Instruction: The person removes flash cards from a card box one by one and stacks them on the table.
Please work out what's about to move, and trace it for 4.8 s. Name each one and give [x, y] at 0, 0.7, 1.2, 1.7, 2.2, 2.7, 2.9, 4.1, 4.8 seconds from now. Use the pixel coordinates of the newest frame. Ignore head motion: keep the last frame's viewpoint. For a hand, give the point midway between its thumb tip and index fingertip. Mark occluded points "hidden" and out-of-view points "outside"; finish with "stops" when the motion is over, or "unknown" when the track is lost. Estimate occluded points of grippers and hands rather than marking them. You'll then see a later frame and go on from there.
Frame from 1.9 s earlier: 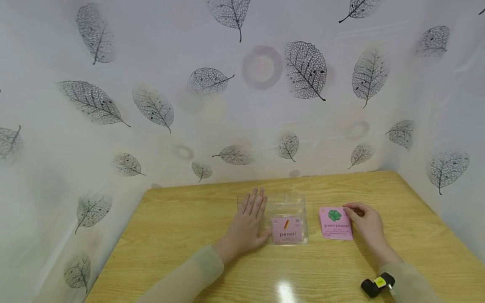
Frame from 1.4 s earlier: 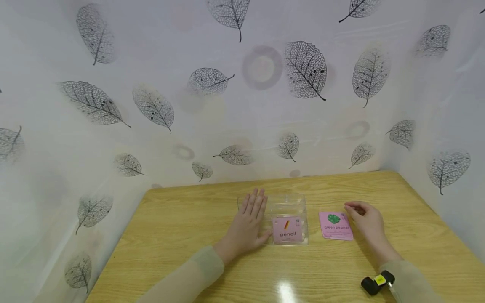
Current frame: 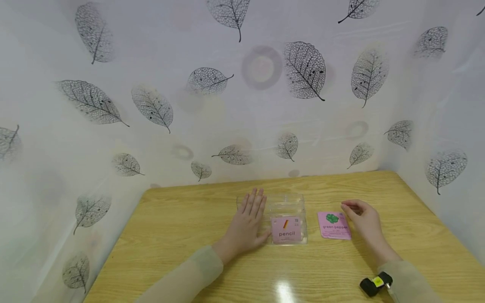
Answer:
right hand: [344, 204] [338, 203] [331, 203] [326, 204] [321, 206] [317, 208] [315, 209] [305, 216] [302, 219]

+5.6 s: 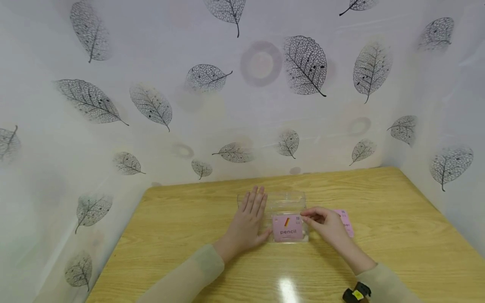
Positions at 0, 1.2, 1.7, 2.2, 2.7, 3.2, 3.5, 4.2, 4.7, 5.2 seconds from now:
pink pencil flash card: [288, 227] [288, 227] [288, 226] [289, 226] [289, 226] [290, 225] [291, 224] [292, 223] [292, 221] [294, 217]
right hand: [302, 217] [300, 219] [300, 219] [301, 218] [300, 218] [301, 216] [301, 215] [303, 213] [304, 210] [305, 207]

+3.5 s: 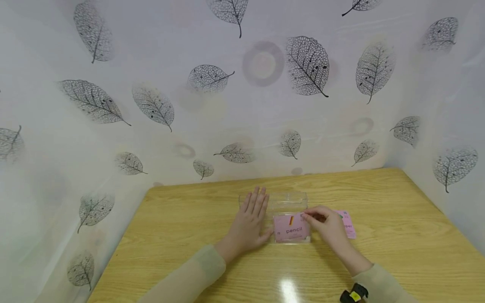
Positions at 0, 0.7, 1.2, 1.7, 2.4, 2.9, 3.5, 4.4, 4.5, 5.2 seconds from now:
pink pencil flash card: [293, 225] [294, 224] [294, 221] [296, 218] [302, 214] [307, 213] [312, 211] [322, 210] [322, 209] [329, 210]
right hand: [303, 215] [305, 214] [306, 211] [307, 208] [314, 204] [319, 203] [326, 200] [335, 198] [336, 198] [344, 198]

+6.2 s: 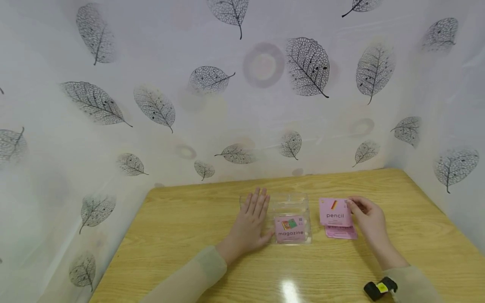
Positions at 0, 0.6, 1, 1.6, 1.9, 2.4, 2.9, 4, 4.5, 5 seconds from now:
pink pencil flash card: [335, 212] [338, 215] [339, 216] [339, 218] [339, 220] [339, 220] [341, 219] [337, 225] stops

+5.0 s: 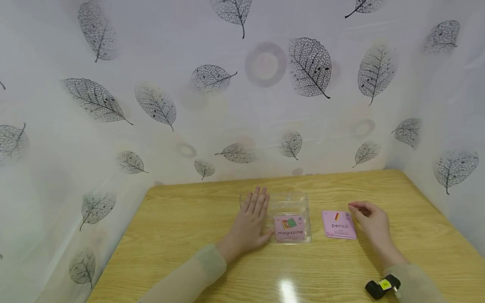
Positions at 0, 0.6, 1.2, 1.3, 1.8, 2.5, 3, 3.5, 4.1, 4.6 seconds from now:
right hand: [351, 206] [349, 205] [344, 206] [343, 206] [339, 207] [333, 209] [327, 212] [321, 215] [316, 217] [311, 218]

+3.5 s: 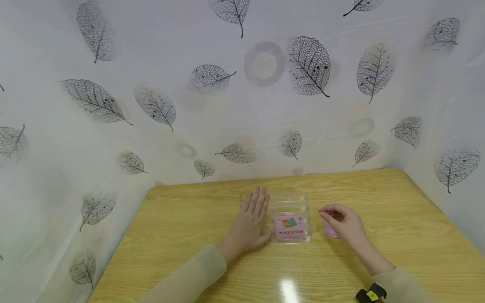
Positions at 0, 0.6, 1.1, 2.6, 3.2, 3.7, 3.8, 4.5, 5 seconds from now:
right hand: [321, 214] [316, 216] [311, 217] [304, 217] stops

